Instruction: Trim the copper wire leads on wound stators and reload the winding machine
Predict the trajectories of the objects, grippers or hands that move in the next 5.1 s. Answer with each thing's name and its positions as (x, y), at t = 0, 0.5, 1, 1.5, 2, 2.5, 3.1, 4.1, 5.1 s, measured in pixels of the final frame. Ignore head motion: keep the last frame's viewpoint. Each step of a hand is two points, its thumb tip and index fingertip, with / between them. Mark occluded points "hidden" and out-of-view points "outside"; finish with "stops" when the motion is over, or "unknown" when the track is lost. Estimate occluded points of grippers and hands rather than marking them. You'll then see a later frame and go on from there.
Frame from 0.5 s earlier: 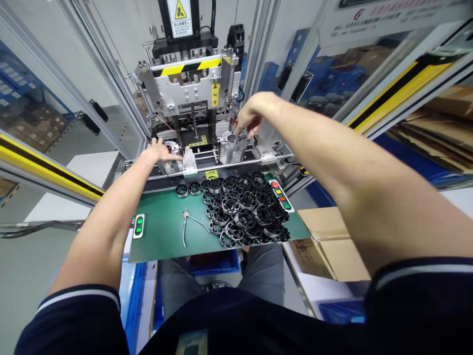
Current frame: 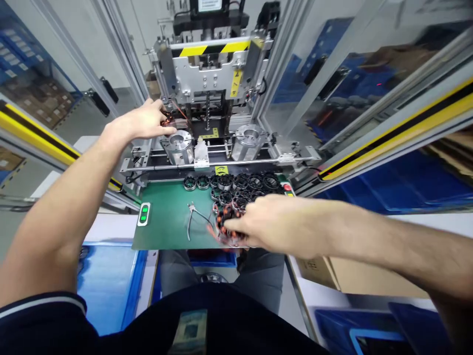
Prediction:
copper-wound stator: (166, 117) (160, 206) (157, 208) stops
copper-wound stator: (230, 223) (171, 206) (174, 210) stops
unwound stator core: (190, 182) (190, 182) (188, 188) (175, 203) (188, 253) (198, 239) (172, 229) (165, 232) (178, 136)
unwound stator core: (202, 182) (202, 182) (201, 187) (196, 208) (220, 274) (233, 230) (259, 126) hidden hidden
left hand: (179, 132)/(164, 131) (166, 215)/(159, 213) (189, 195)/(188, 185) (186, 204)/(179, 205) (203, 273)/(183, 257) (202, 251)/(191, 245) (172, 232)/(165, 219) (151, 232)/(177, 219) (198, 236)/(199, 228)
right hand: (242, 244)/(237, 239) (176, 214)/(178, 212) (203, 191)/(205, 185) (193, 219)/(202, 217) (212, 279)/(203, 252) (236, 240)/(222, 215) (244, 143)/(248, 123) unknown

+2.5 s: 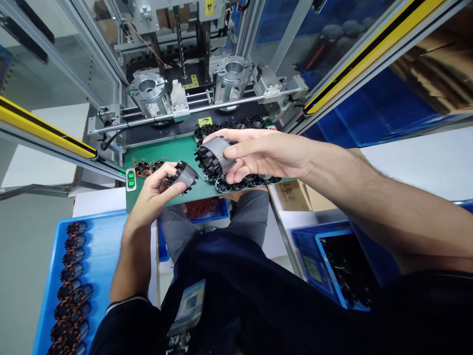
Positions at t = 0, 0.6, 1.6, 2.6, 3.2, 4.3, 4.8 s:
unwound stator core: (183, 177) (159, 183) (151, 178) (145, 80) (144, 83) (145, 87) (145, 87)
unwound stator core: (215, 158) (239, 54) hidden hidden hidden hidden hidden
left hand: (188, 186)/(178, 187) (159, 183)/(151, 176) (132, 178)/(161, 170) (189, 191)/(189, 184) (187, 188)/(189, 183) (184, 186)/(185, 181) (184, 182)/(182, 179)
right hand: (217, 160)/(204, 146) (224, 79)/(227, 52) unknown

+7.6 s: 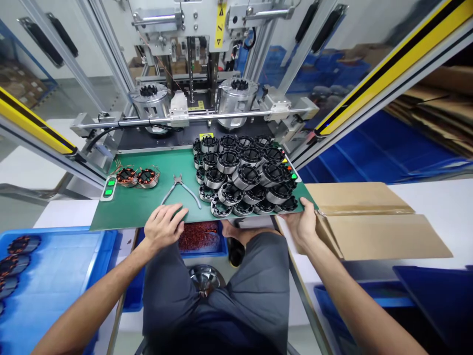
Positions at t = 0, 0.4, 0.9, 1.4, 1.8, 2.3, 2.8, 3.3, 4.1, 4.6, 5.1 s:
left hand: (181, 220)/(187, 210) (188, 225)/(193, 217) stops

